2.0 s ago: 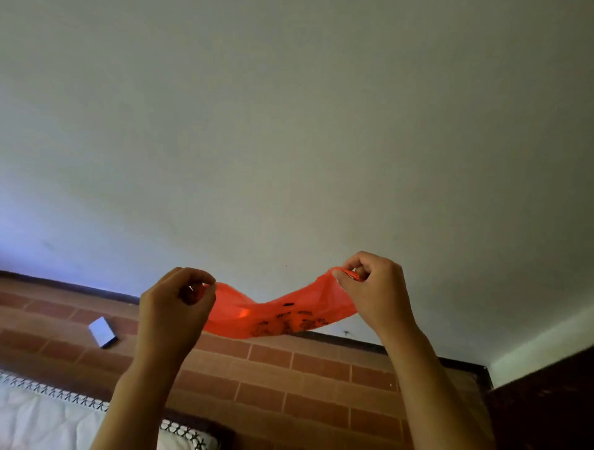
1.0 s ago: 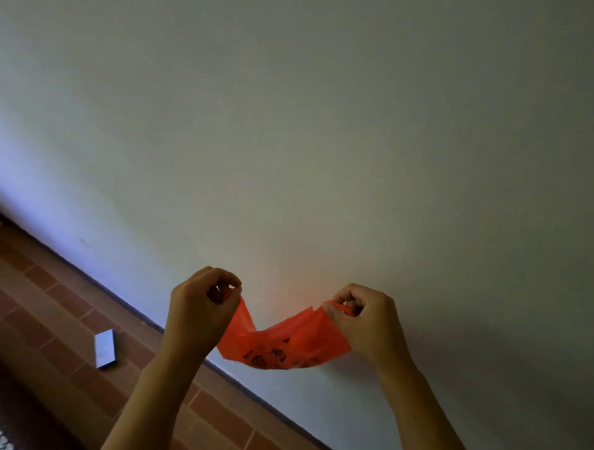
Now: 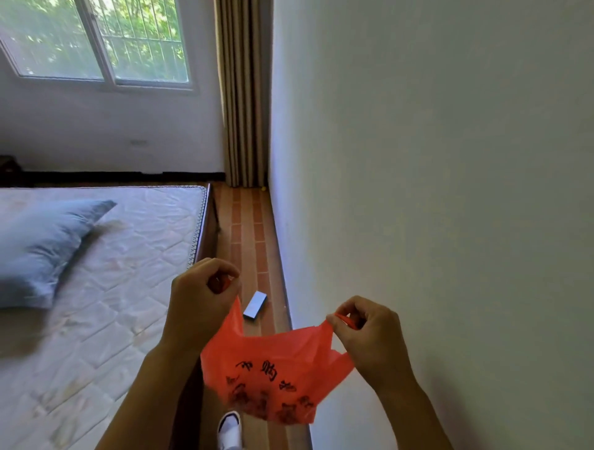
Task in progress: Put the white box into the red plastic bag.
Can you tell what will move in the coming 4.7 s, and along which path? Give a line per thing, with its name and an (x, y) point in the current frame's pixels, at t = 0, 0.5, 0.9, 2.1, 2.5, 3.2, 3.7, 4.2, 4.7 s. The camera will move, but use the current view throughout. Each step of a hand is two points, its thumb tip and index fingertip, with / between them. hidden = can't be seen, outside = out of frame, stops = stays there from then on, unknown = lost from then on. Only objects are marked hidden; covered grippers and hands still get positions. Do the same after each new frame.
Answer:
red plastic bag: (271, 371) (256, 274) (212, 223) (214, 205) (221, 230) (232, 273) (228, 283) (236, 277) (234, 291)
left hand: (236, 284)/(239, 278) (227, 218)/(229, 212) (176, 191)/(177, 184) (190, 211)/(191, 205) (203, 238)/(205, 234) (217, 274)/(218, 271) (214, 277)/(216, 277) (226, 276)/(227, 274) (222, 292)/(223, 287)
right hand: (328, 316)/(336, 324) (295, 253)/(300, 255) (252, 206)/(255, 205) (232, 199)/(234, 197) (235, 223)/(236, 222) (241, 259)/(242, 259) (232, 282)/(228, 278) (237, 289)/(234, 287) (252, 301)/(251, 299)

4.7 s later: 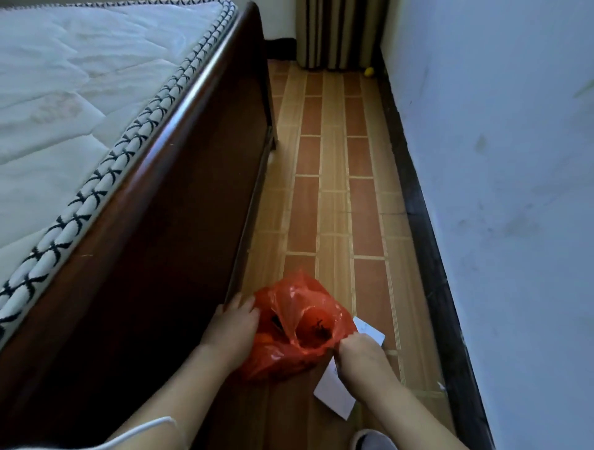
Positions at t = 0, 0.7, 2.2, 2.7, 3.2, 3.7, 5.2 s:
red plastic bag: (292, 327) (292, 324) (308, 317) (307, 314) (301, 340) (302, 324) (338, 323)
white box with blue sides: (342, 380) (342, 380) (350, 375) (357, 369) (323, 302) (286, 308) hidden
left hand: (254, 325)/(261, 303) (254, 360)/(255, 313) (259, 336)/(273, 318) (246, 316)/(255, 296) (253, 299)/(259, 301) (263, 292)/(265, 287) (291, 275)/(283, 281)
right hand: (350, 372)/(346, 371) (321, 335)/(302, 285) (366, 350)/(357, 324) (379, 359)/(370, 322) (360, 308)/(348, 263) (348, 292)/(346, 257) (365, 258)/(369, 275)

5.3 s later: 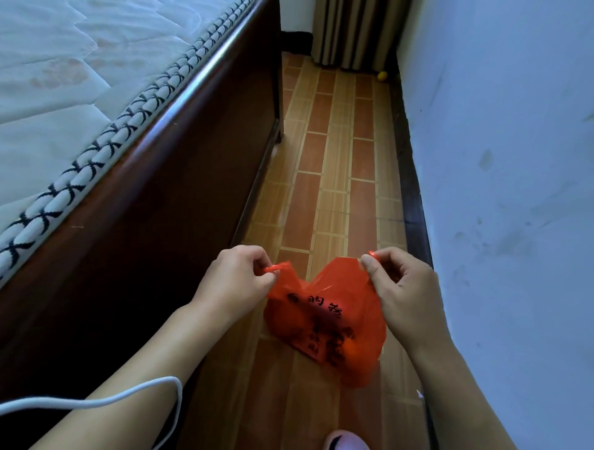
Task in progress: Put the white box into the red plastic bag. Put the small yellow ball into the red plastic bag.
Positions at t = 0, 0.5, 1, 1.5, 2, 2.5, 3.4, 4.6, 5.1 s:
red plastic bag: (325, 317) (322, 281) (313, 286) (371, 158) hidden hidden hidden hidden hidden
white box with blue sides: hidden (316, 292) (314, 272) (349, 164) hidden hidden hidden hidden hidden
left hand: (281, 267)/(273, 273) (286, 210)/(281, 231) (284, 221)/(278, 238) (299, 100)/(293, 122) unknown
right hand: (366, 253)/(362, 264) (391, 239)/(382, 251) (374, 238)/(369, 249) (475, 89)/(468, 101) unknown

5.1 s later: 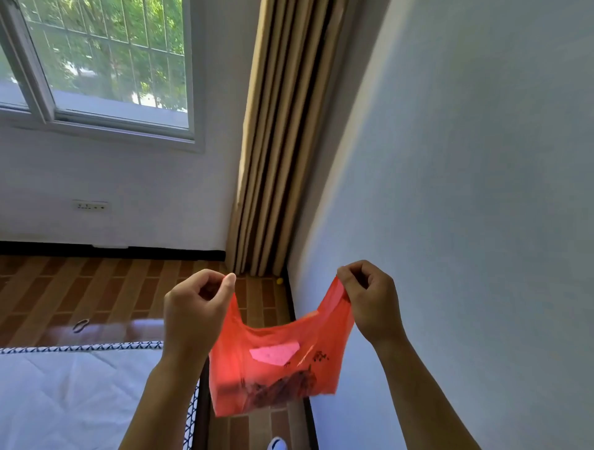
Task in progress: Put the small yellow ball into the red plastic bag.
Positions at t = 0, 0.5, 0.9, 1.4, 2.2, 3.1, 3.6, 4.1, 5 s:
red plastic bag: (278, 360) (303, 284) (308, 227) (285, 226) (254, 209) (250, 277) (248, 287) (245, 295) (246, 302)
white box with blue sides: (275, 354) (298, 284) (296, 230) (288, 236) (242, 219) (241, 282) (243, 289) (246, 294) (246, 294)
left hand: (230, 276)/(230, 287) (263, 221)/(263, 228) (273, 208)/(270, 208) (257, 192)/(253, 195) (239, 210)/(235, 214) (233, 270)/(230, 273) (234, 275)/(231, 271) (242, 290)/(242, 278) (242, 302)/(242, 292)
right hand: (342, 268)/(342, 281) (347, 220)/(346, 229) (337, 204)/(340, 206) (306, 191)/(307, 191) (272, 212)/(273, 211) (261, 272)/(264, 272) (264, 275)/(266, 275) (251, 289)/(246, 277) (250, 295)/(245, 290)

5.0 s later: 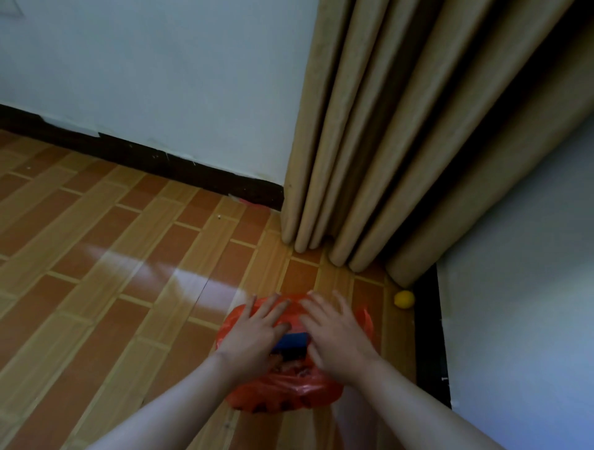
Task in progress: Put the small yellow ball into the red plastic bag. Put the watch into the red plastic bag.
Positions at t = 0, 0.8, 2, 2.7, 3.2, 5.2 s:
red plastic bag: (292, 362) (301, 367) (316, 364) (299, 377) (305, 372) (356, 357)
small yellow ball: (404, 300) (404, 300) hidden (314, 334) hidden hidden
left hand: (283, 355)/(292, 319) (290, 374)/(292, 321) (298, 343)/(296, 305) (283, 320)/(283, 314) (294, 322)/(298, 315) unknown
right hand: (311, 344)/(301, 318) (333, 369)/(327, 343) (409, 320)/(398, 315) (318, 341)/(302, 313) (355, 350)/(370, 320) (375, 290)/(384, 312)

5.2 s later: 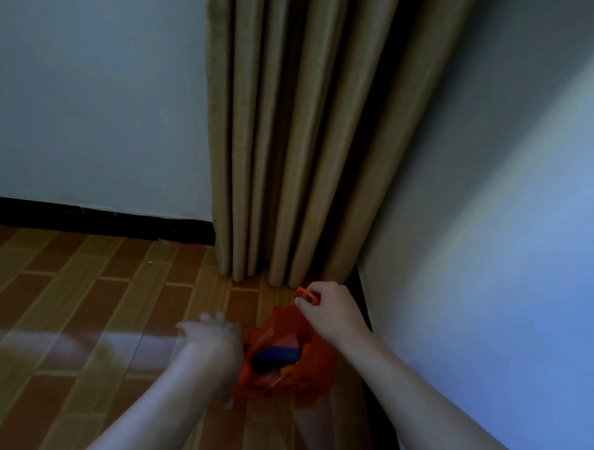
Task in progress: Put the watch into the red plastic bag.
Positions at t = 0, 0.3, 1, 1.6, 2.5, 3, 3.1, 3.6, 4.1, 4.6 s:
red plastic bag: (288, 357) (279, 355) (271, 343) (265, 341) hidden hidden hidden hidden hidden hidden
white box with blue sides: (278, 351) (278, 351) (249, 341) (250, 338) hidden hidden hidden hidden hidden hidden
right hand: (295, 295)/(305, 311) (296, 291)/(298, 302) (317, 270)/(322, 285) (303, 264)/(308, 282) unknown

